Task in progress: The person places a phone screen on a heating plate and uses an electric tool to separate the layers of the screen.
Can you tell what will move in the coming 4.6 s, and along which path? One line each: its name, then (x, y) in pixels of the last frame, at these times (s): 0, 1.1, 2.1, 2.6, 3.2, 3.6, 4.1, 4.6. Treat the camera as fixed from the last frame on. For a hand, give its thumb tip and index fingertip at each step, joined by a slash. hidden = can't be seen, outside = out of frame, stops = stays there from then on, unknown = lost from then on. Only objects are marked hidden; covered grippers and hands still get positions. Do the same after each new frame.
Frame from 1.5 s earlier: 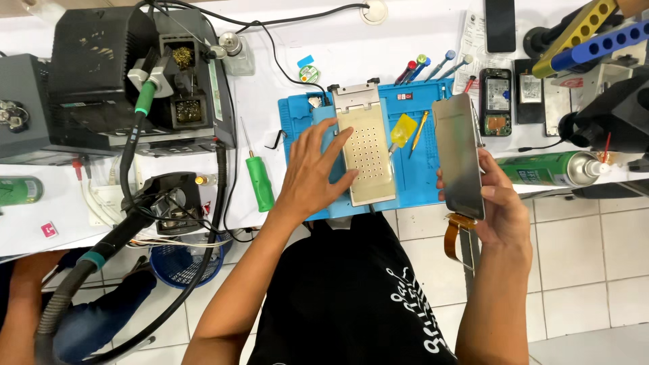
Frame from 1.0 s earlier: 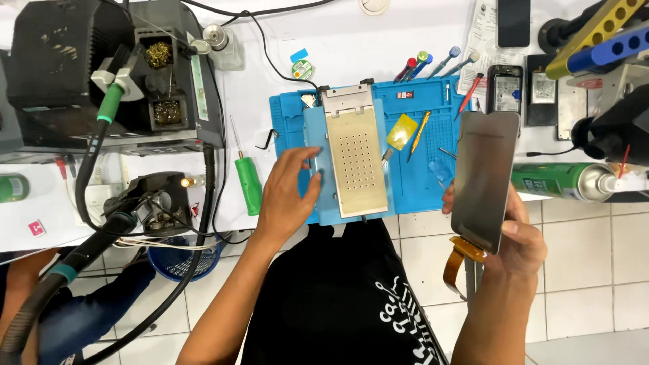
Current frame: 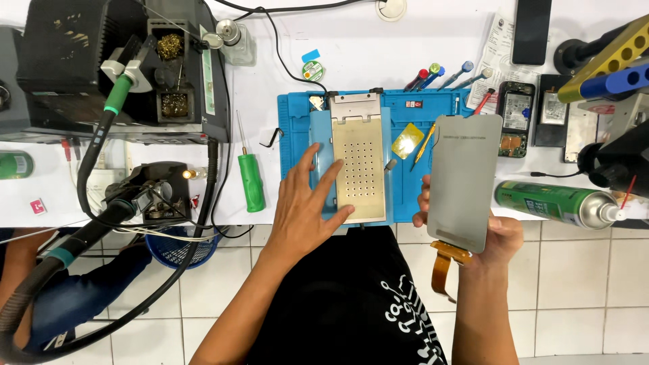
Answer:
phone screen with flex cable: (463, 182) (395, 206) (352, 215) (362, 214) (351, 209) (341, 217) (318, 237) (341, 226)
left hand: (352, 206)/(339, 163) (299, 148)/(301, 167) (311, 181)/(309, 176) (276, 147)/(269, 168) (310, 226)/(306, 220) (254, 152)/(260, 140) (291, 188)/(293, 169) (267, 106)/(266, 133)
right hand: (488, 230)/(427, 171) (440, 255)/(359, 204) (392, 259)/(330, 210) (399, 260)/(330, 208) (394, 255)/(324, 207) (382, 265)/(316, 210) (365, 277)/(304, 222) (385, 262)/(318, 227)

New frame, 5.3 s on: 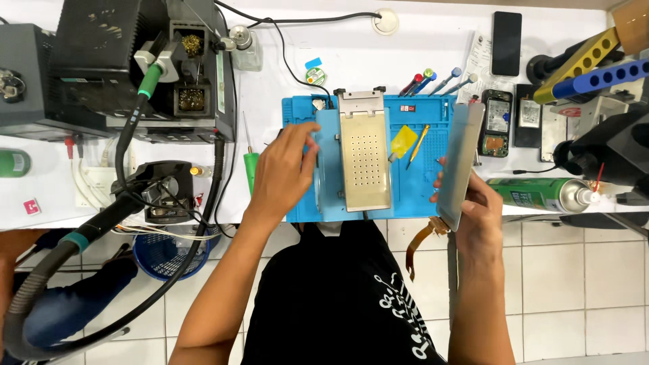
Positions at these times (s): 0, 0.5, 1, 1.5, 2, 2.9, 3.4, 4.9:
phone screen with flex cable: (459, 166) (351, 201) (260, 183) (287, 186) (353, 189) (347, 197) (365, 168) (366, 161)
left hand: (314, 145)/(317, 132) (367, 240)/(375, 176) (280, 223)/(287, 158) (275, 219)/(308, 164) (320, 201)/(373, 172) (332, 214)/(328, 202) (357, 183)/(344, 176) (357, 174)/(346, 164)
right hand: (462, 210)/(445, 166) (361, 250)/(386, 182) (403, 188)/(406, 189) (378, 215)/(392, 212) (387, 216)/(394, 211) (375, 215)/(371, 209) (386, 185)/(390, 182) (386, 176)/(391, 176)

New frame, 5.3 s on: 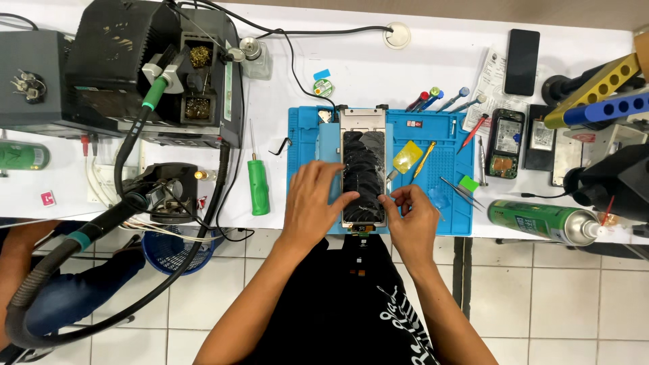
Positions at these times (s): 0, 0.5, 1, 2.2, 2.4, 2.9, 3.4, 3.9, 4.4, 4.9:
green electric rotary tool with metal rod: (258, 180) (258, 180) (258, 180) (273, 187) (306, 205) (369, 266) (397, 308) (400, 313) (425, 310) (416, 283)
left hand: (358, 194)/(343, 168) (368, 209)/(368, 156) (364, 215)/(369, 148) (283, 195)/(279, 178) (317, 214)/(321, 191) (368, 210)/(376, 194) (391, 213)/(386, 216) (336, 178)/(303, 203) (335, 181)/(331, 155) (418, 203)/(405, 210)
right hand: (381, 195)/(391, 197) (388, 193)/(377, 171) (379, 183)/(382, 150) (362, 212)/(354, 194) (318, 218)/(323, 180) (364, 259)/(354, 231) (379, 299)/(372, 286) (386, 304)/(383, 282) (411, 296)/(408, 272) (400, 279)/(393, 254)

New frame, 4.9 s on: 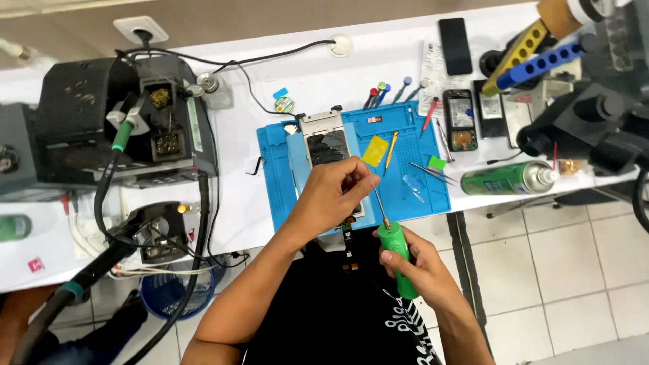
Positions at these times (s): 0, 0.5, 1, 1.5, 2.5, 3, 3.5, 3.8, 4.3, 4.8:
green electric rotary tool with metal rod: (396, 252) (439, 201) (428, 196) (417, 191) (415, 190) (415, 192) (415, 186) (415, 186) (416, 183) (413, 189)
left hand: (378, 178)/(370, 187) (292, 162)/(308, 208) (413, 239)/(411, 236) (444, 228)/(405, 185) (351, 175)/(333, 150) (361, 176)/(357, 181) (429, 214)/(391, 180) (430, 215)/(391, 181) (433, 202)/(383, 175) (432, 208)/(381, 179)
right hand: (382, 253)/(373, 234) (420, 208)/(419, 201) (406, 190)/(403, 194) (397, 184)/(383, 184) (396, 187)/(384, 186) (395, 188)/(385, 190) (391, 182)/(385, 188) (390, 183)/(386, 189) (397, 173)/(378, 177) (391, 186)/(385, 190)

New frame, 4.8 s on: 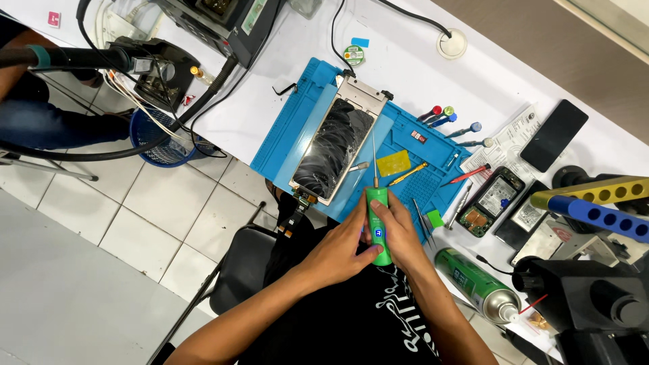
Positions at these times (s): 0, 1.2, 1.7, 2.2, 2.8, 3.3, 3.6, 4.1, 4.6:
green electric rotary tool with metal rod: (378, 218) (376, 217) (376, 217) (375, 217) (374, 217) (374, 218) (373, 218) (375, 221) (376, 236)
left hand: (382, 247)/(366, 187) (380, 245)/(364, 187) (380, 246)/(364, 187) (378, 249)/(364, 190) (376, 249)/(361, 191) (376, 250)/(360, 192) (375, 251)/(359, 193) (377, 245)/(359, 191) (358, 160)/(360, 163)
right hand: (371, 200)/(364, 199) (369, 197)/(362, 198) (368, 198)/(362, 200) (368, 198)/(361, 201) (367, 199)/(360, 202) (366, 200)/(359, 202) (364, 201)/(358, 202) (368, 201)/(360, 199) (370, 231)/(354, 206)

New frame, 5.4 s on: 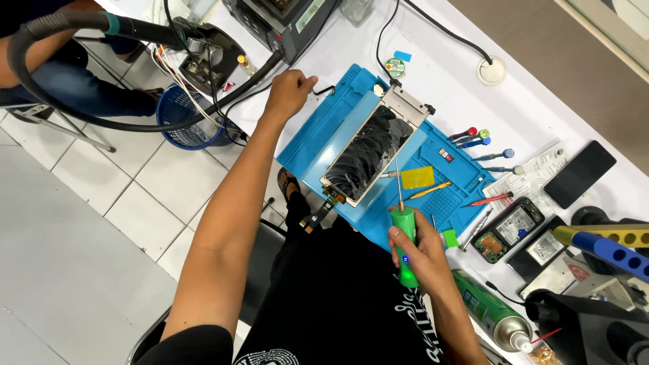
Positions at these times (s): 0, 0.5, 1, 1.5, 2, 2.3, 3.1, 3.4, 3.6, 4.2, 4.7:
green electric rotary tool with metal rod: (406, 239) (405, 235) (404, 232) (403, 229) (400, 229) (399, 231) (399, 227) (399, 226) (401, 229) (400, 231) (404, 238)
left hand: (310, 78)/(306, 90) (311, 88)/(305, 92) (321, 84)/(312, 51) (306, 74)/(313, 75) (348, 105)/(338, 123) (379, 227)/(382, 211) (391, 261)/(392, 212) (389, 260)/(394, 213) (390, 264)/(397, 217) (391, 266)/(397, 219) (387, 204)/(389, 188)
right hand: (391, 227)/(388, 211) (399, 216)/(390, 207) (398, 212)/(391, 205) (396, 211)/(389, 201) (395, 210)/(386, 201) (394, 211)/(385, 202) (391, 207)/(384, 204) (392, 206)/(385, 204) (393, 210)/(386, 210) (392, 212)/(387, 216) (397, 221)/(385, 210)

